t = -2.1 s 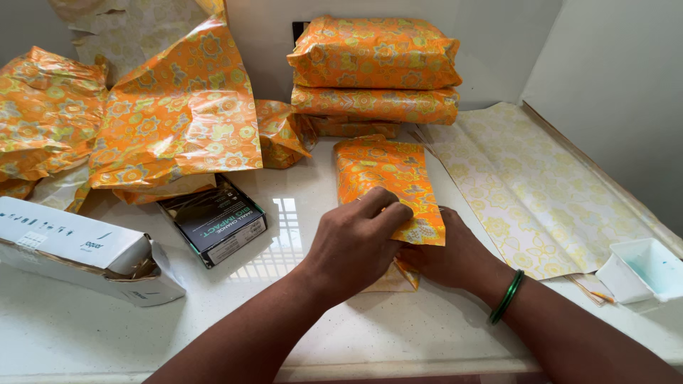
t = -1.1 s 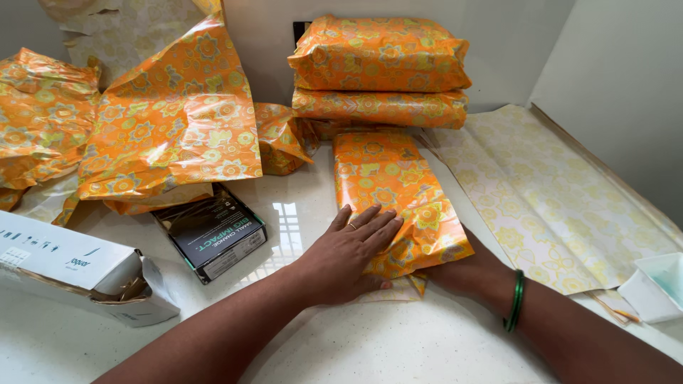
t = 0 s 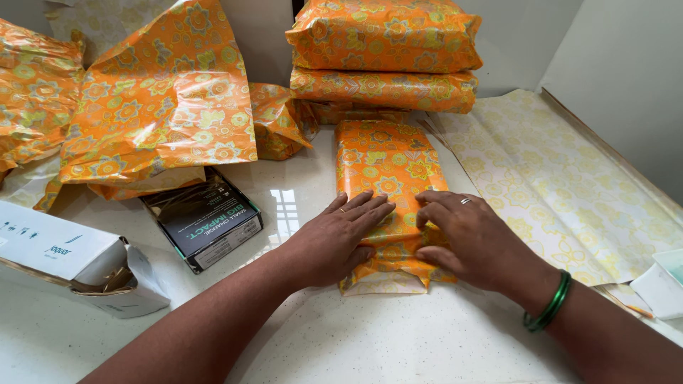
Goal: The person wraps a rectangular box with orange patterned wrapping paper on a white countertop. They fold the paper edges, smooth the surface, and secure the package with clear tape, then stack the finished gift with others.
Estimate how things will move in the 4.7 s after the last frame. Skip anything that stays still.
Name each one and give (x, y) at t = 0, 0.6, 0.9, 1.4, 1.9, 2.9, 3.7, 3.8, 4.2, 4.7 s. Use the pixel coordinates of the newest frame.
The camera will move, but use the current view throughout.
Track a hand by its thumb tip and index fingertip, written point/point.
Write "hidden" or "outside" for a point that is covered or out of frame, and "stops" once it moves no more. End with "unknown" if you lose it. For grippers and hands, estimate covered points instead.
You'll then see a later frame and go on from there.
slim box wrapped in orange floral paper: (392, 192) (391, 181) (391, 182) (389, 179) (390, 177) (389, 202) (372, 201) (379, 208) (370, 203) (370, 200)
left hand: (372, 254)/(392, 203) (363, 264)/(381, 215) (362, 289)/(386, 240) (369, 229)/(364, 226) (361, 220)/(362, 214) (369, 241)/(370, 212) (357, 250)/(358, 217) (340, 249)/(352, 222) (297, 222)/(333, 185) (304, 236)/(333, 183)
right hand: (420, 256)/(425, 225) (404, 247)/(406, 218) (408, 243)/(411, 214) (408, 239)/(413, 215) (418, 259)/(414, 241) (383, 268)/(376, 241) (398, 249)/(397, 212) (401, 257)/(399, 223) (435, 238)/(423, 203) (434, 225)/(421, 196)

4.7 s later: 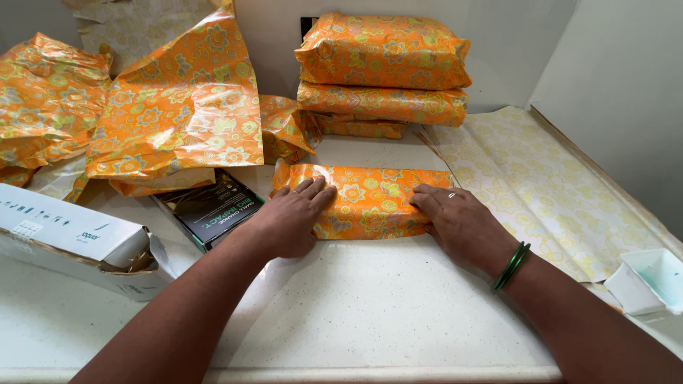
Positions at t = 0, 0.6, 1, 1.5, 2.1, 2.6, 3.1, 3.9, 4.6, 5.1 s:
slim box wrapped in orange floral paper: (367, 202) (365, 200) (367, 195) (375, 198) (382, 199) (385, 200) (383, 187) (373, 210) (375, 199) (377, 194)
left hand: (305, 233)/(333, 185) (316, 220)/(338, 186) (318, 208)/(347, 171) (316, 204)/(339, 174) (324, 171)/(321, 164) (319, 175)/(316, 154) (308, 185)/(314, 152) (332, 222)/(338, 183) (367, 263)/(363, 217) (356, 241)/(366, 220)
right hand: (426, 227)/(414, 199) (425, 229)/(409, 199) (420, 233)/(409, 188) (444, 220)/(427, 171) (445, 191)/(431, 169) (445, 205)/(440, 169) (440, 218)/(445, 176) (362, 270)/(358, 236) (426, 256)/(396, 192) (416, 238)/(406, 212)

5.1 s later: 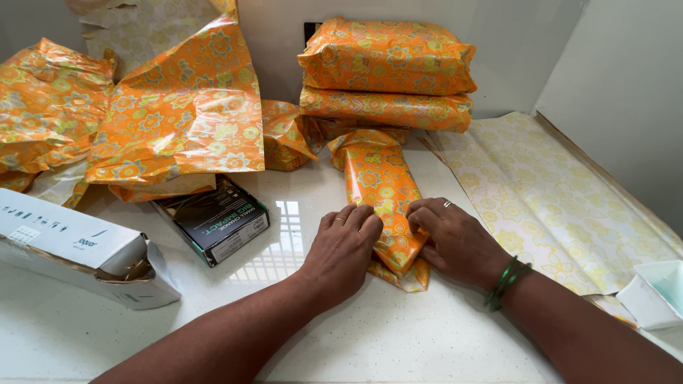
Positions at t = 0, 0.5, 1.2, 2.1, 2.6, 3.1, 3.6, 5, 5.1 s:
slim box wrapped in orange floral paper: (384, 203) (385, 202) (385, 200) (385, 197) (385, 194) stops
left hand: (363, 251)/(373, 229) (361, 244)/(369, 230) (370, 245)/(378, 229) (377, 255)/(376, 236) (370, 257)/(379, 235) (377, 247)/(378, 231) (378, 244)/(381, 230) (382, 251)/(380, 205) (378, 252)/(363, 191)
right hand: (424, 248)/(414, 222) (425, 253)/(411, 227) (419, 257)/(405, 214) (411, 247)/(403, 208) (413, 245)/(404, 210) (388, 265)/(394, 225) (399, 246)/(401, 232) (392, 252)/(398, 208) (397, 255)/(403, 200)

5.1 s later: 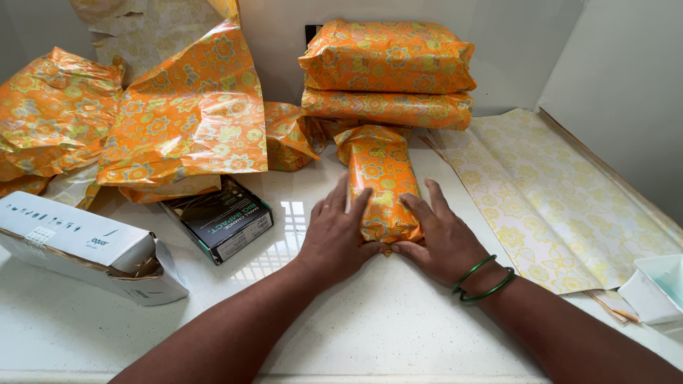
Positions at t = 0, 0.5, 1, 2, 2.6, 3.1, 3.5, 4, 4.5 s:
slim box wrapped in orange floral paper: (383, 187) (386, 187) (384, 185) (367, 179) (333, 140) (388, 167) (389, 245) (386, 226) (381, 215)
left hand: (380, 248)/(365, 188) (383, 246)/(363, 191) (385, 255)/(367, 196) (354, 187)/(363, 200) (371, 193)/(357, 174) (363, 247)/(377, 220) (351, 196)/(366, 202) (367, 219)/(352, 189) (363, 215)/(337, 227)
right hand: (399, 251)/(404, 196) (396, 245)/(406, 192) (395, 251)/(404, 192) (401, 248)/(404, 192) (430, 191)/(425, 180) (471, 169)/(450, 166) (454, 196)/(436, 198) (414, 171)/(409, 178) (376, 163)/(393, 146)

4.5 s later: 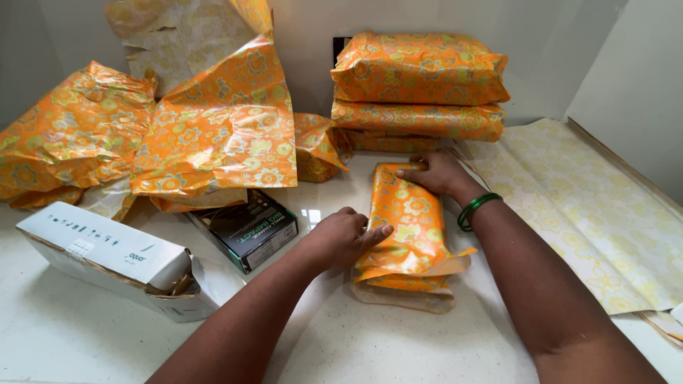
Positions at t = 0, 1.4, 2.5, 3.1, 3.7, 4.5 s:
left hand: (391, 230)/(361, 241) (394, 245)/(393, 225) (361, 283)/(394, 240) (373, 302)/(390, 246) (361, 276)/(388, 245) (345, 266)/(382, 215)
right hand: (399, 176)/(415, 159) (436, 289)/(431, 228) (473, 283)/(474, 257) (451, 286)/(454, 265) (464, 267)/(454, 240) (434, 279)/(418, 224)

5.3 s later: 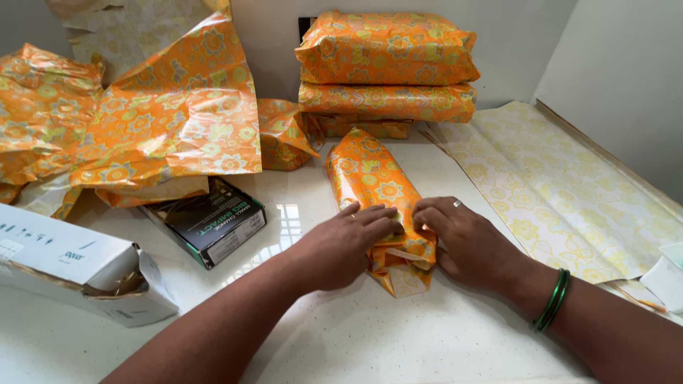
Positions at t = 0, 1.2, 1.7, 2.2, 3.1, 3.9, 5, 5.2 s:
left hand: (371, 259)/(400, 227) (371, 261)/(389, 252) (388, 280)/(381, 260) (376, 267)/(384, 255) (379, 252)/(382, 241) (377, 249)/(383, 237) (390, 243)/(386, 237) (378, 245)/(400, 229)
right hand: (434, 246)/(420, 225) (430, 260)/(418, 251) (420, 271)/(423, 258) (422, 245)/(423, 238) (423, 240)/(425, 232) (435, 255)/(432, 250) (424, 233)/(425, 226) (423, 232)/(425, 226)

